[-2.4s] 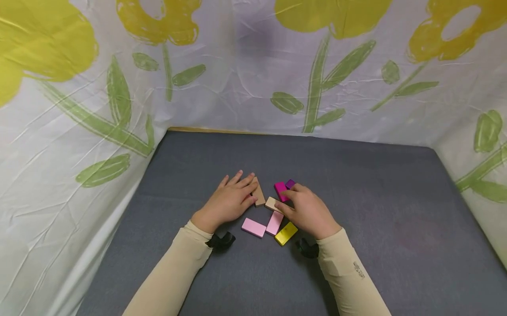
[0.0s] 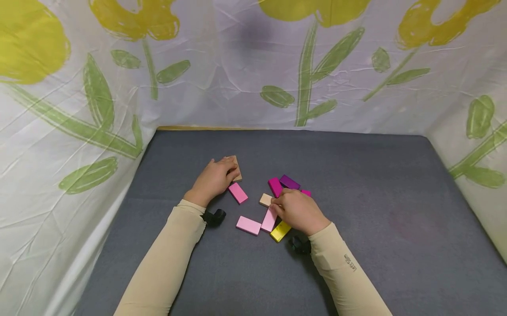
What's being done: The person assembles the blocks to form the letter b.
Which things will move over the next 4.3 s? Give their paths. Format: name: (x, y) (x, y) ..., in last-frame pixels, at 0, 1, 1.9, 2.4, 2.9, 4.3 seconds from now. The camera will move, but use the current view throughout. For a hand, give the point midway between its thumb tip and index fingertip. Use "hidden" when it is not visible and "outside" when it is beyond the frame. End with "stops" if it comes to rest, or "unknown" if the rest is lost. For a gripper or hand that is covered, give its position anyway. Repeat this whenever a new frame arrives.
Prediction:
tan wooden block: (236, 169) (224, 175) stops
pale wooden block: (268, 201) (267, 200) (269, 202) (268, 201) (268, 198) (230, 225)
left hand: (234, 171) (223, 177) stops
right hand: (267, 207) (267, 207) (270, 208) (274, 209) (271, 210) (238, 237)

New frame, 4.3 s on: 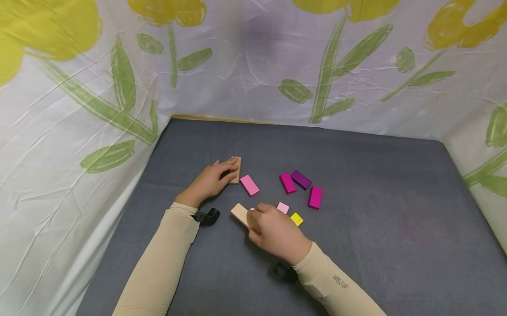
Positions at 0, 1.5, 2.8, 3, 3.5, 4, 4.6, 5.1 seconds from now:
pale wooden block: (242, 215) (236, 228) (229, 204) (230, 202) stops
right hand: (248, 228) (235, 232) (223, 211) (224, 207) (224, 203) (225, 203) (225, 201) (237, 202)

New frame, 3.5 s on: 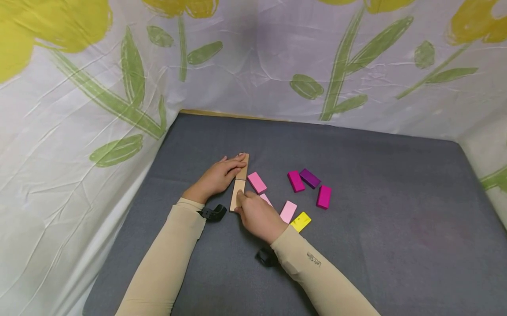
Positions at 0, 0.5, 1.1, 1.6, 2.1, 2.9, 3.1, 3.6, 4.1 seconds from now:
light pink block: (265, 200) (265, 200) (265, 200) (262, 202) (259, 204) (252, 219) (248, 223) (239, 228) (232, 229)
right hand: (231, 200) (232, 200) (232, 198) (245, 199) (255, 203) (250, 224) (246, 226) (236, 229) (229, 230)

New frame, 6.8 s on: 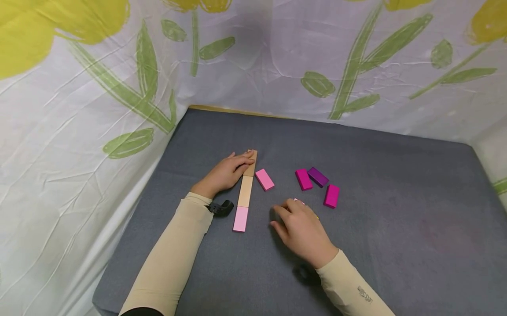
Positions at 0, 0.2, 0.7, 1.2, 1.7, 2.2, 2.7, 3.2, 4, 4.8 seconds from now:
yellow block: (307, 222) (307, 222) (307, 222) (304, 223) (298, 232) (280, 239) (263, 244) (252, 249) (240, 247) (234, 246)
right hand: (269, 216) (276, 216) (290, 221) (298, 220) (294, 232) (277, 241) (258, 247) (247, 251) (236, 252) (228, 252)

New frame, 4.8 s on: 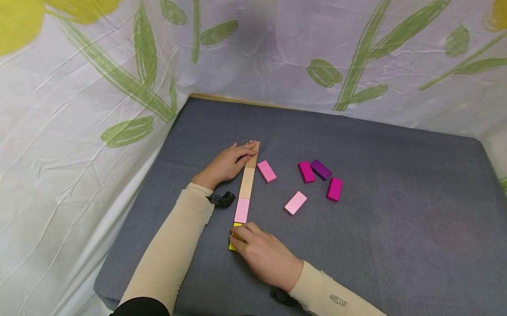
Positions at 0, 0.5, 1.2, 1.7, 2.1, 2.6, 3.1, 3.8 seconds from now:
bright pink block: (266, 171) (266, 171) (266, 171) (266, 171) (266, 170) (266, 171) (267, 176) (265, 181)
right hand: (229, 243) (228, 242) (239, 224) (264, 184) (262, 175) (263, 175) (266, 177) (263, 183)

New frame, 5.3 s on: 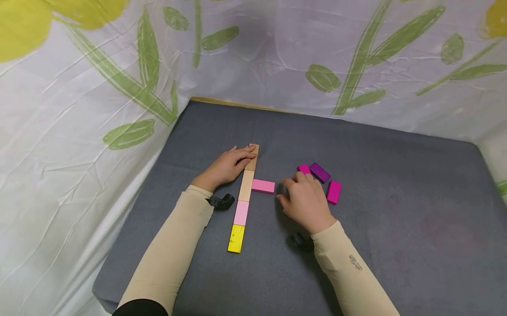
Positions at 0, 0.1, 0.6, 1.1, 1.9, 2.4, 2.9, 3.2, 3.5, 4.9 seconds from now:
light pink block: hidden hidden hidden (290, 200) (283, 194) (281, 194) (281, 195) (281, 194) (281, 193) (285, 198)
right hand: (276, 189) (279, 190) (285, 202) (282, 198) (278, 196) (275, 196) (275, 195) (275, 195) (275, 193) (303, 185)

